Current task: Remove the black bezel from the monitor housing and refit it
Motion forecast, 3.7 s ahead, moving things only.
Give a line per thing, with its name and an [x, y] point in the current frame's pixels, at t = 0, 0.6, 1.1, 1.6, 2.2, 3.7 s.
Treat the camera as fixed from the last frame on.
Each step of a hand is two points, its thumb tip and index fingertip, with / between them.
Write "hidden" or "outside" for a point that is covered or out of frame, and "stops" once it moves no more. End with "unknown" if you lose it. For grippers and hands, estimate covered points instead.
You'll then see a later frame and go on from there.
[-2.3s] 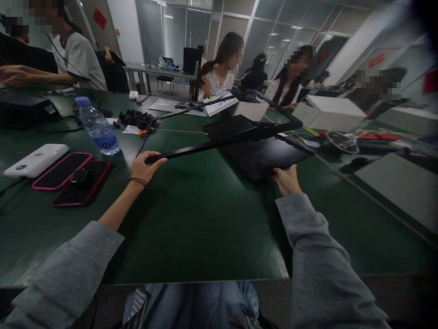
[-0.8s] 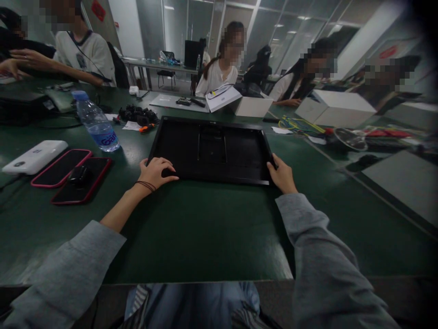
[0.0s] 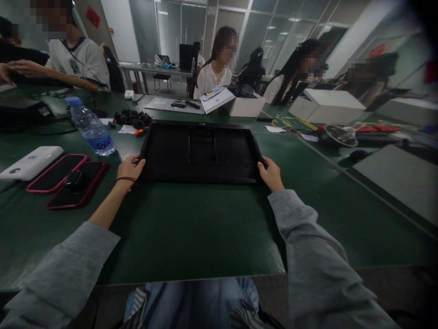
right hand: [258, 163]/[259, 156] [259, 161]/[260, 157] [260, 163]/[261, 157] [265, 158]/[270, 152] [117, 227]/[120, 220] [258, 162]/[261, 158]

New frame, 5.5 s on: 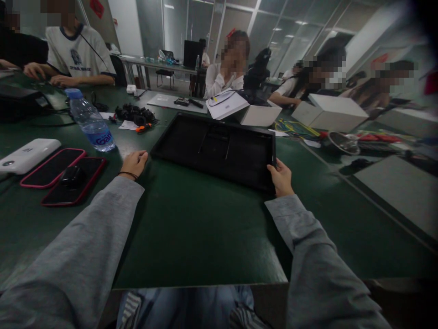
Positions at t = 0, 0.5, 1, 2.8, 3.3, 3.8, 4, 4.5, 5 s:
black monitor bezel frame: [216, 151] [256, 150] [257, 151] hidden [292, 117] [215, 127] [215, 127] [210, 133] [210, 139]
black monitor rear housing: [216, 152] [256, 151] [257, 152] hidden [331, 172] stops
left hand: [146, 154]/[146, 153] [146, 156]/[147, 155] [147, 156]/[150, 156] [149, 158]/[150, 158] [147, 156]/[146, 152] [139, 143]/[135, 142] [145, 145]/[144, 148] [149, 156]/[148, 155] [149, 156]/[146, 158]
right hand: [266, 165]/[270, 157] [296, 175]/[307, 170] [295, 178]/[307, 172] unknown

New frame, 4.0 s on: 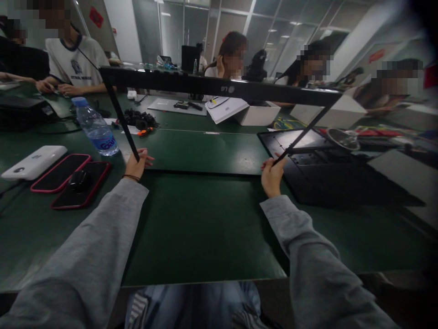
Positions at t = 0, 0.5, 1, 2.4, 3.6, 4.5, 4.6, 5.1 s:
black monitor bezel frame: [214, 129] [210, 135] [209, 140] [214, 128] [218, 121] [211, 125] [210, 134] [206, 157]
left hand: [147, 148]/[146, 151] [151, 158]/[150, 158] [151, 159]/[148, 161] [148, 155]/[146, 153] [147, 155]/[144, 151] [145, 153]/[136, 147] [145, 154]/[139, 148] [149, 164]/[147, 162]
right hand: [269, 158]/[273, 152] [264, 164]/[264, 161] [269, 163]/[272, 159] [270, 161]/[271, 159] [274, 159]/[277, 156] [271, 160]/[270, 159] [270, 159]/[271, 159] [260, 166]/[262, 168]

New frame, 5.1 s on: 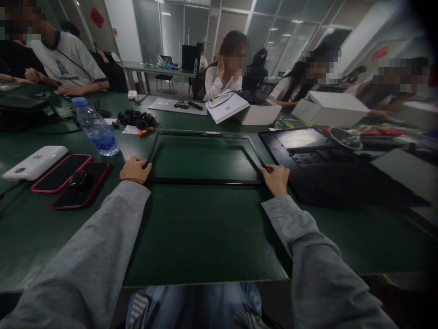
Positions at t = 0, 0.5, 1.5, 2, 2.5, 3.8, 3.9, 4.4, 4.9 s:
black monitor bezel frame: [207, 157] [208, 161] [212, 153] [231, 142] [219, 131] [214, 152] stops
black monitor rear housing: [332, 168] [332, 168] [328, 167] [322, 164] [265, 156] [214, 154] stops
left hand: [150, 164]/[148, 163] [165, 169]/[165, 164] [170, 171]/[166, 168] [168, 165]/[163, 164] [166, 161]/[161, 159] [172, 174]/[168, 170] [171, 175]/[167, 170] [172, 174]/[165, 176] [153, 159]/[149, 156]
right hand: [261, 166]/[263, 168] [264, 169]/[265, 166] [333, 176]/[362, 163] [330, 195]/[369, 198] [289, 181]/[303, 169] [267, 167]/[271, 156] stops

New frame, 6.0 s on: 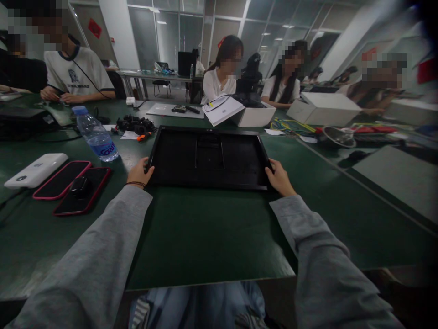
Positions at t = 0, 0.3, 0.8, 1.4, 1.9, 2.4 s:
right hand: [264, 168]/[267, 160] [259, 167]/[262, 159] [255, 167]/[258, 158] stops

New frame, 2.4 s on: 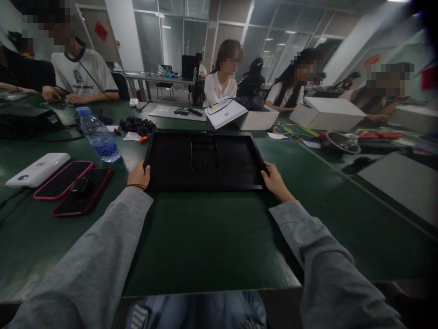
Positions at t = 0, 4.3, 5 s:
black monitor bezel frame: [205, 160] [217, 140] [205, 164]
black monitor rear housing: [205, 162] [334, 175] [334, 175]
left hand: [148, 167]/[146, 162] [145, 158]/[140, 150] [151, 169]/[149, 167]
right hand: [260, 171]/[261, 163] [281, 164]/[288, 155] [262, 174]/[263, 170]

